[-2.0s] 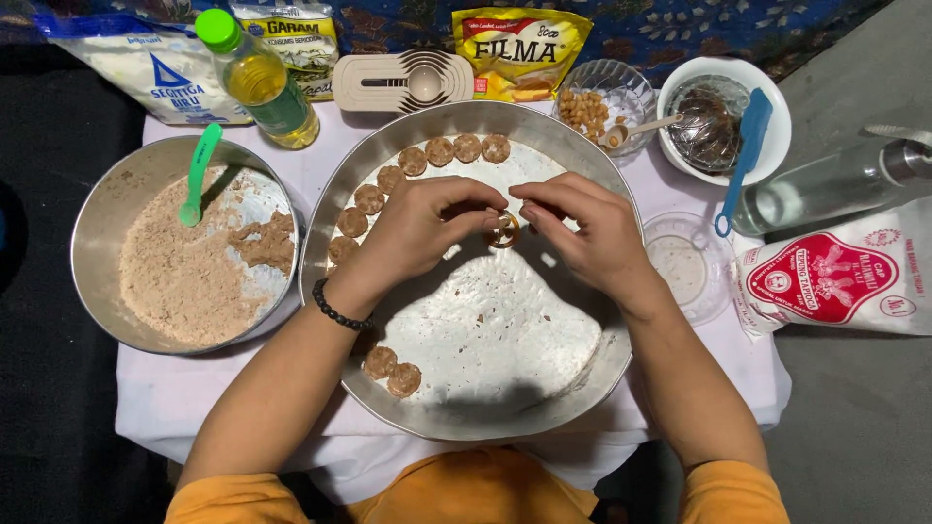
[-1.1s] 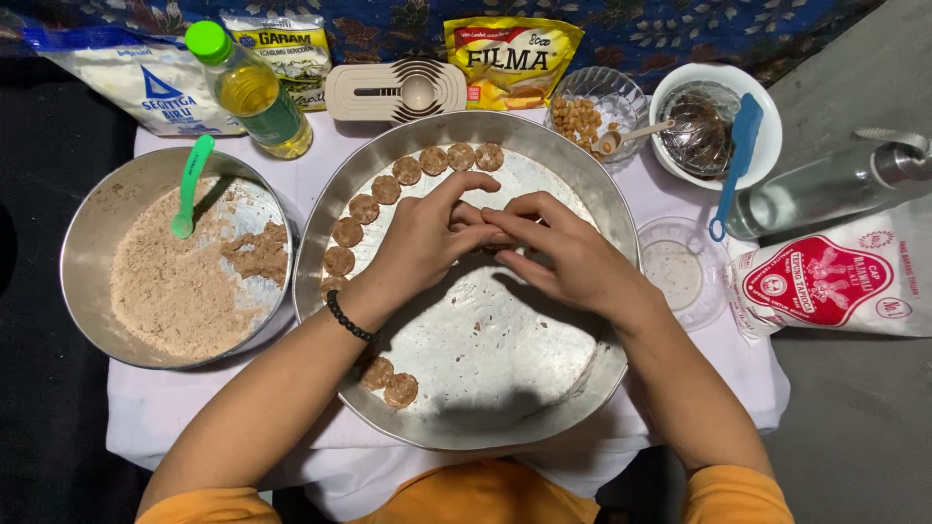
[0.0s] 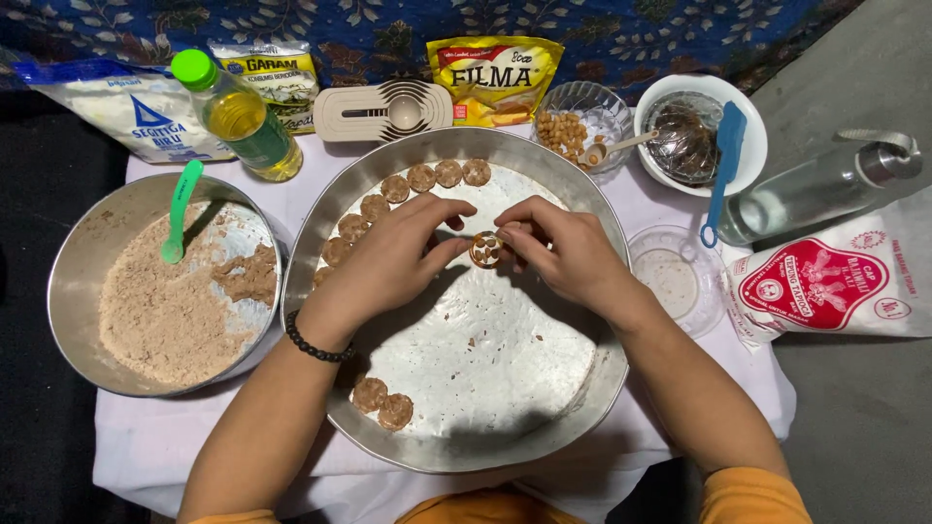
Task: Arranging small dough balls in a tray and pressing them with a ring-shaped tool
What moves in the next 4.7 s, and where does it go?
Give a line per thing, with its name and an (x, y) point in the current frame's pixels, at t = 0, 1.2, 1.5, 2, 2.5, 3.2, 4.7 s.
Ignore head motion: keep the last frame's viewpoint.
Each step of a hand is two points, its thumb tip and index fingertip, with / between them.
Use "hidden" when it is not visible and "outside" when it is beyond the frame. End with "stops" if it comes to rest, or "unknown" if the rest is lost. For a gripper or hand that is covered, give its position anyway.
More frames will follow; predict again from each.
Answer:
left hand: (464, 245)/(475, 213) (483, 269)/(488, 245) (485, 249)/(499, 211) (486, 265)/(484, 231) (497, 278)/(488, 265) (490, 264)/(486, 257) (472, 270)/(481, 254)
right hand: (507, 233)/(498, 222) (486, 271)/(473, 252) (494, 240)/(479, 230) (489, 262)/(459, 244) (481, 275)/(469, 258) (490, 266)/(475, 249) (498, 253)/(496, 246)

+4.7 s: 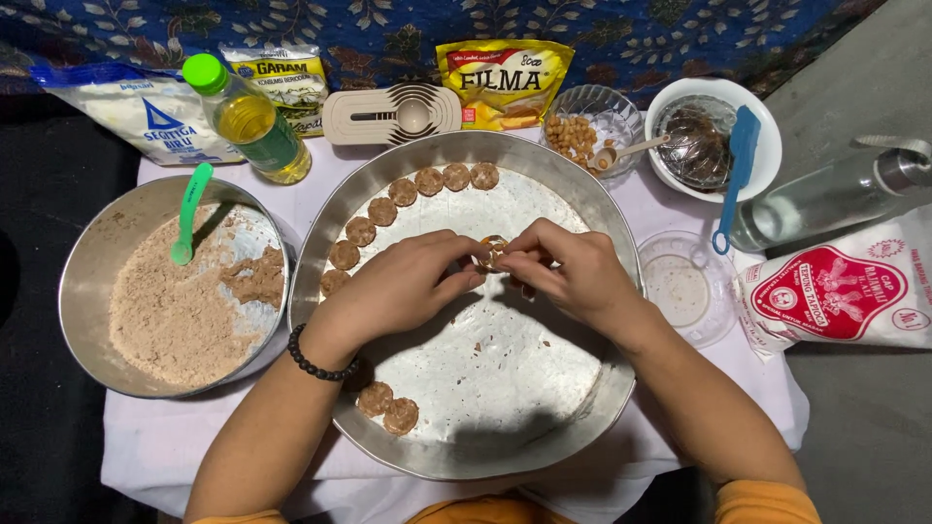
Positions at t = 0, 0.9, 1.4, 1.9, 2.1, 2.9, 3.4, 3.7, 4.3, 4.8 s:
left hand: (480, 275)/(489, 259) (479, 274)/(487, 260) (481, 269)/(490, 255) (490, 268)/(494, 235) (493, 276)/(498, 237) (498, 275)/(492, 251) (494, 274)/(496, 235) (493, 275)/(497, 230) (495, 274)/(508, 224) (483, 245)/(494, 231)
right hand: (506, 259)/(504, 251) (512, 241)/(488, 231) (506, 245)/(487, 232) (502, 251)/(482, 228) (497, 266)/(492, 256) (498, 262)/(482, 251) (497, 263)/(481, 247) (498, 265)/(480, 250) (501, 263)/(486, 247) (506, 254)/(515, 230)

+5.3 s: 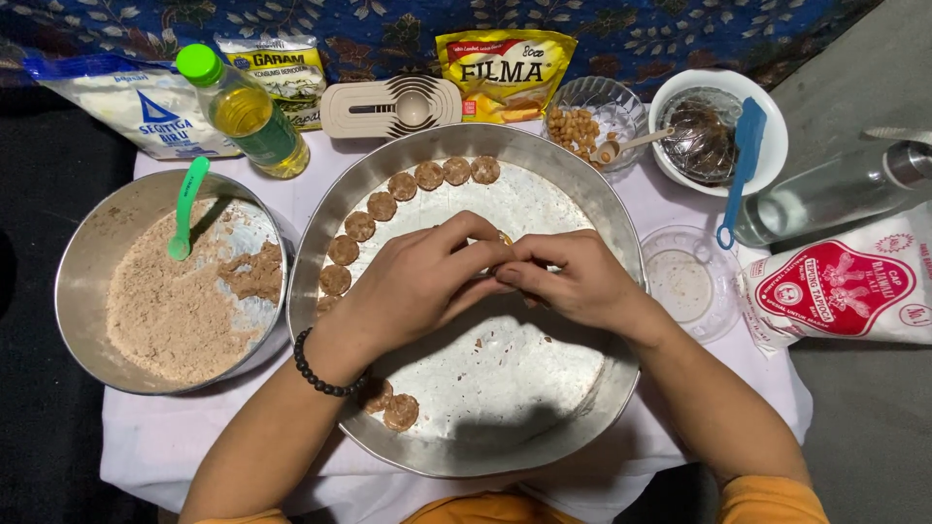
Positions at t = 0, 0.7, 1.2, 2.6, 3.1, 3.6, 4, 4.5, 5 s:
small brown dough piece: hidden hidden (487, 252) (518, 244) (499, 233) (496, 218) (497, 209) stops
left hand: (506, 283)/(511, 260) (504, 265)/(494, 245) (501, 286)/(507, 226) (517, 249)/(522, 237) (501, 234)/(500, 220) (494, 228)/(494, 212) (492, 217)/(494, 196) (490, 215)/(485, 203) (490, 210)/(489, 203)
right hand: (502, 268)/(501, 277) (503, 266)/(498, 251) (510, 257)/(517, 237) (521, 255)/(520, 235) (496, 247)/(512, 220) (499, 227)/(504, 210) (493, 219)/(497, 202) (497, 211)/(499, 189) (496, 221)/(499, 197)

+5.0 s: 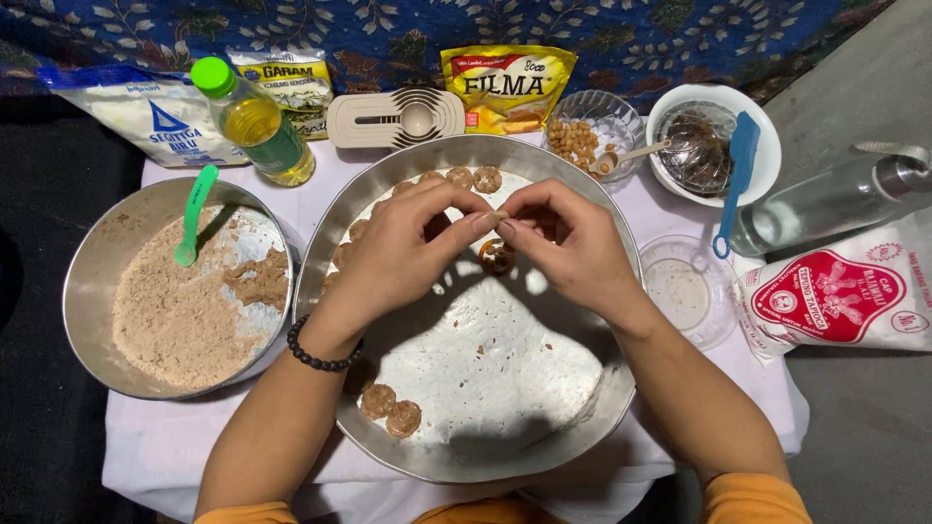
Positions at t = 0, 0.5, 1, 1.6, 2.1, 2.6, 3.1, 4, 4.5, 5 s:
left hand: (494, 218)/(493, 212) (486, 222)/(489, 217) (489, 222)/(489, 219) (484, 216)/(482, 213) (486, 222)/(484, 215) (491, 235)/(493, 223) (490, 225)/(486, 222) (487, 229)/(489, 217) (488, 239)/(490, 226) (489, 243)/(489, 226)

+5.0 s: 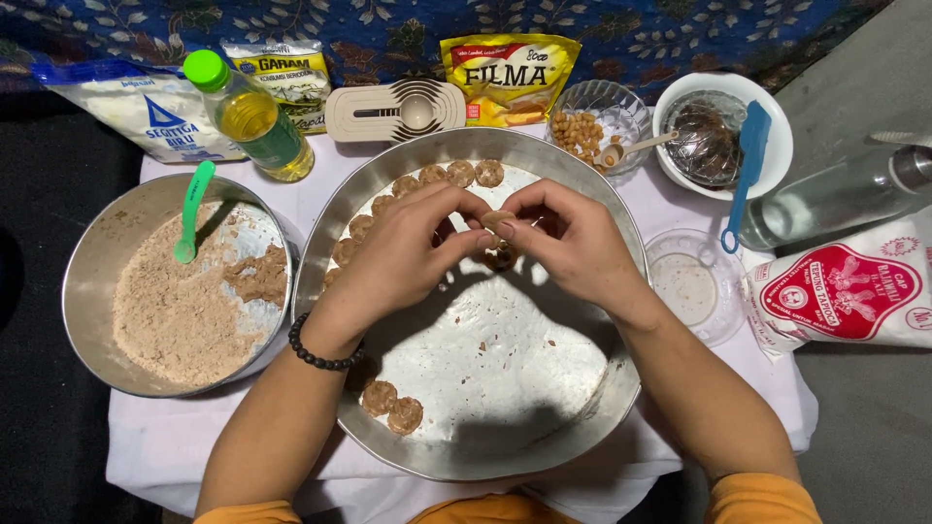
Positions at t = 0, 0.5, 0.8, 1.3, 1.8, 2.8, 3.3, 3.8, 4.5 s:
left hand: (489, 239)/(490, 221) (492, 242)/(488, 234) (493, 242)/(490, 236) (492, 229)/(490, 238) (483, 222)/(482, 213) (488, 221)/(487, 201) (489, 228)/(487, 205) (491, 226)/(489, 210) (489, 232)/(486, 217)
right hand: (500, 229)/(502, 213) (498, 224)/(496, 215) (499, 224)/(499, 217) (505, 208)/(494, 209) (498, 227)/(490, 205) stops

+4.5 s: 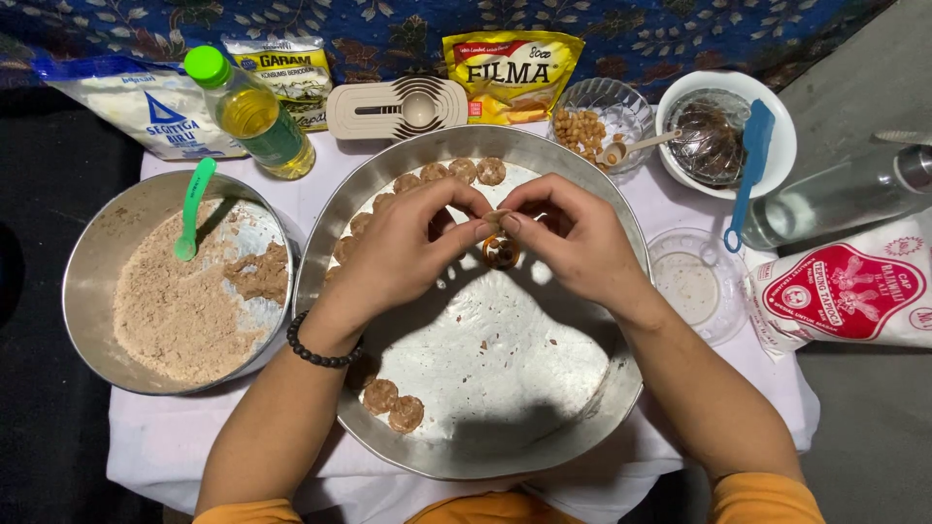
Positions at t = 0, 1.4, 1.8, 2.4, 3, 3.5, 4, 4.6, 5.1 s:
right hand: (504, 222)/(503, 204) (511, 221)/(510, 165) (503, 229)/(495, 168) (506, 226)/(507, 201) (506, 222)/(498, 188) (504, 222)/(504, 202) stops

